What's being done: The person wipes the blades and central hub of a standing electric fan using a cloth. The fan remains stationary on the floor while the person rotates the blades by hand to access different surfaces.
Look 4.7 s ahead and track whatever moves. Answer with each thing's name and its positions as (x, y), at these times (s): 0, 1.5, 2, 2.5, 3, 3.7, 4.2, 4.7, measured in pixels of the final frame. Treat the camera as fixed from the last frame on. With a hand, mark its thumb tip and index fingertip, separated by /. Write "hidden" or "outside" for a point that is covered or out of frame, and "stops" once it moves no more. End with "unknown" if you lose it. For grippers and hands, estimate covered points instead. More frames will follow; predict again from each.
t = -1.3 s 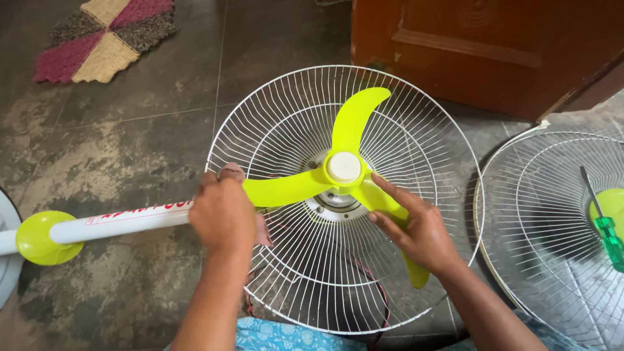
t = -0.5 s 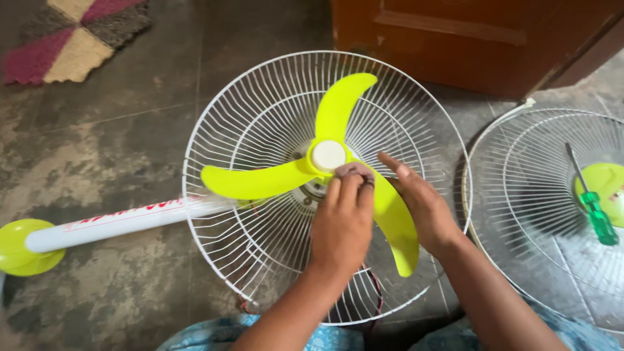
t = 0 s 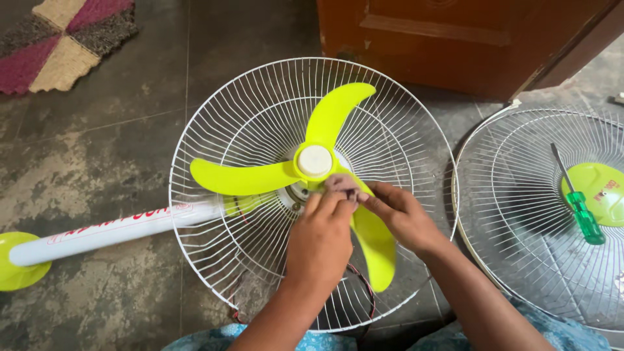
pink cleaning cloth: (341, 186) (305, 209) (312, 209) (309, 203) (361, 175) (395, 183) (389, 171) (381, 161)
lime green three-blade fan rotor: (315, 162) (315, 160) (315, 162) (323, 172) (327, 164) (327, 161) (322, 164) (322, 165)
left hand: (351, 211)/(350, 201) (305, 193)/(294, 147) (311, 190)/(296, 151) (282, 167)/(283, 163) (362, 184)/(358, 169) (391, 216)/(419, 181) (387, 212)/(402, 173) (379, 211)/(395, 159)
right hand: (363, 197)/(354, 188) (358, 192)/(359, 187) (371, 183)/(367, 180) (390, 263)/(408, 193) (420, 234)/(443, 194) (414, 216)/(428, 184) (417, 214)/(428, 189) (413, 223)/(425, 183)

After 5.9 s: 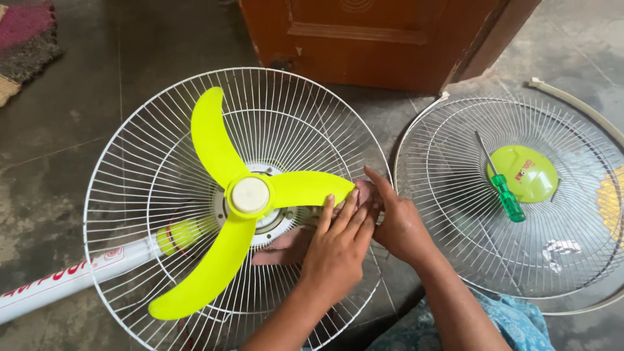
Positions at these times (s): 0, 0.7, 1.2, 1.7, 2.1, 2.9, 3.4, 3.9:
pink cleaning cloth: (297, 242) (337, 238) (168, 239) (260, 226) (350, 181) (341, 156) (335, 150) (328, 150)
lime green three-blade fan rotor: (250, 196) (250, 200) (228, 189) (218, 200) (228, 189) (241, 184) stops
left hand: (356, 238)/(370, 209) (324, 228)/(332, 230) (155, 236)/(153, 212) (231, 236)/(220, 186) (226, 217)/(198, 188) (256, 216)/(228, 166) (258, 220)/(226, 163) (259, 223)/(227, 164)
right hand: (364, 215)/(368, 167) (352, 226)/(358, 190) (327, 245)/(340, 203) (274, 251)/(277, 209) (381, 193)/(375, 180) (335, 195)/(341, 152) (336, 175)/(339, 156) (334, 169)/(331, 160)

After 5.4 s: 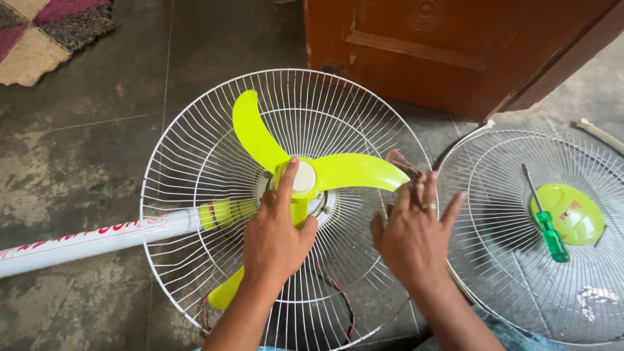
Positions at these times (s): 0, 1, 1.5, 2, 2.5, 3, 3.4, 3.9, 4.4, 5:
pink cleaning cloth: (405, 169) (395, 165) (394, 161) (376, 154) (364, 169) hidden hidden hidden (264, 153) (274, 129)
lime green three-blade fan rotor: (299, 178) (299, 176) (302, 178) (300, 179) (299, 183) (322, 223) (324, 251) (323, 263) (322, 270) (329, 264)
white pedestal fan body with rear grille: (200, 217) (200, 217) (200, 217) (200, 217) (200, 222) (218, 251) (222, 261) stops
left hand: (312, 219)/(290, 159) (313, 218)/(290, 158) (309, 222)/(293, 163) (317, 209)/(291, 155) (310, 222)/(273, 164) (325, 283)/(309, 200) (301, 282)/(281, 193) (298, 226)/(304, 212) (293, 223)/(299, 188) (298, 224)/(300, 195)
right hand: (381, 212)/(410, 178) (353, 216)/(381, 179) (362, 214)/(384, 160) (385, 194)/(388, 156) (384, 198)/(372, 187) (314, 212)/(316, 184) (319, 244)/(312, 207) (305, 245)/(293, 220) (260, 165)/(257, 150) (276, 142)/(269, 126)

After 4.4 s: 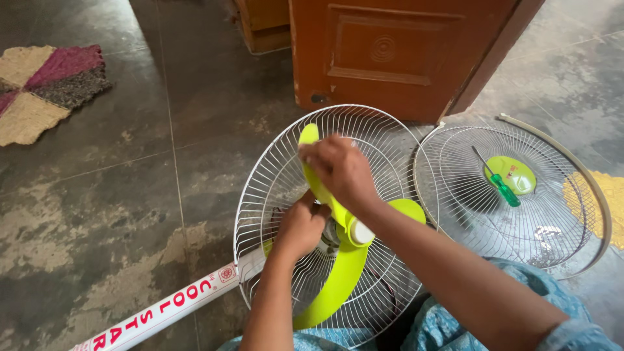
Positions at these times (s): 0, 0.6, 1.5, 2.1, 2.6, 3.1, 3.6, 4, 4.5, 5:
pink cleaning cloth: (310, 152) (312, 137) (334, 180) (315, 168) (301, 184) (308, 200) (305, 216) (336, 196) (315, 197) (318, 205)
lime green three-blade fan rotor: (357, 231) (360, 228) (341, 213) (324, 194) (324, 176) (321, 180) (322, 172) (317, 175) (318, 172) (313, 178)
white pedestal fan body with rear grille: (264, 255) (264, 255) (253, 246) (247, 229) (244, 225) (241, 229) (243, 223) stops
left hand: (326, 206)/(323, 183) (330, 205)/(324, 188) (314, 180)/(310, 176) (324, 224)/(305, 204) (315, 216)/(304, 212) (297, 213)/(290, 211) (294, 196)/(287, 198) (344, 199)/(338, 194) (312, 202)/(310, 197) (317, 209)/(309, 205)
right hand: (309, 160)/(304, 151) (314, 145)/(307, 135) (334, 218)/(326, 190) (316, 198)/(312, 179) (329, 209)/(320, 200) (321, 244)/(313, 237) (349, 226)/(345, 214) (351, 216)/(354, 185) (357, 210)/(356, 178) (362, 208)/(354, 195)

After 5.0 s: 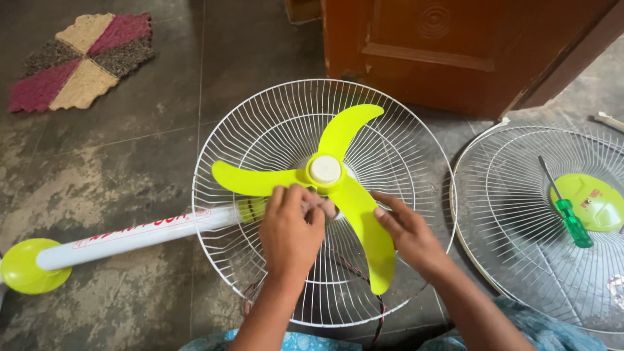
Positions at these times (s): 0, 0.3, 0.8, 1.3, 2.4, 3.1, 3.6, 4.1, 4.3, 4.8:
pink cleaning cloth: (320, 205) (368, 196) (380, 201) (387, 199) (398, 205) (331, 183) (317, 202) (323, 209) stops
left hand: (318, 209)/(309, 204) (360, 212)/(358, 206) (375, 223)/(371, 210) (378, 223)/(368, 217) (385, 239)/(395, 207) (338, 197)/(328, 170) (290, 182)/(284, 182) (334, 183)/(339, 157) (336, 183)/(334, 162) (338, 179)/(334, 157)
right hand: (376, 212)/(372, 195) (385, 221)/(376, 211) (392, 225)/(376, 216) (393, 222)/(387, 206) (400, 227)/(413, 202) (403, 224)/(404, 179) (403, 228)/(404, 180) (392, 224)/(399, 179) (391, 217)/(399, 180) (388, 220)/(399, 185)

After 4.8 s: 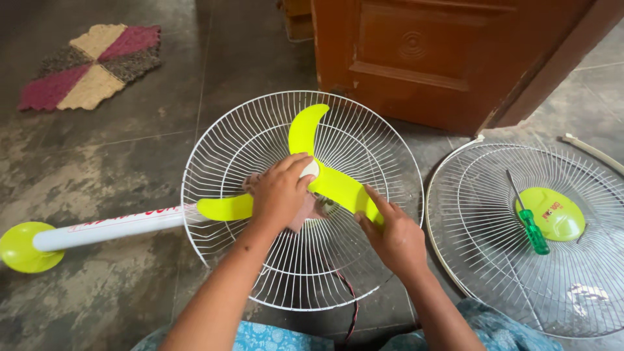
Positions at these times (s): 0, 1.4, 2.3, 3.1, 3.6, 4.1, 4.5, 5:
pink cleaning cloth: (295, 207) (270, 200) (178, 193) (197, 186) (210, 183) (200, 184) (192, 184) (199, 187)
lime green three-blade fan rotor: (307, 171) (306, 178) (284, 168) (293, 170) stops
left hand: (313, 175)/(310, 156) (278, 216)/(278, 190) (180, 194)/(163, 175) (213, 191)/(215, 188) (234, 208)/(209, 182) (235, 208)/(202, 183) (230, 200)/(197, 178) (241, 208)/(204, 184)
right hand: (357, 216)/(369, 184) (358, 222)/(372, 186) (248, 220)/(243, 177) (246, 207)/(245, 175) (252, 208)/(246, 176) stops

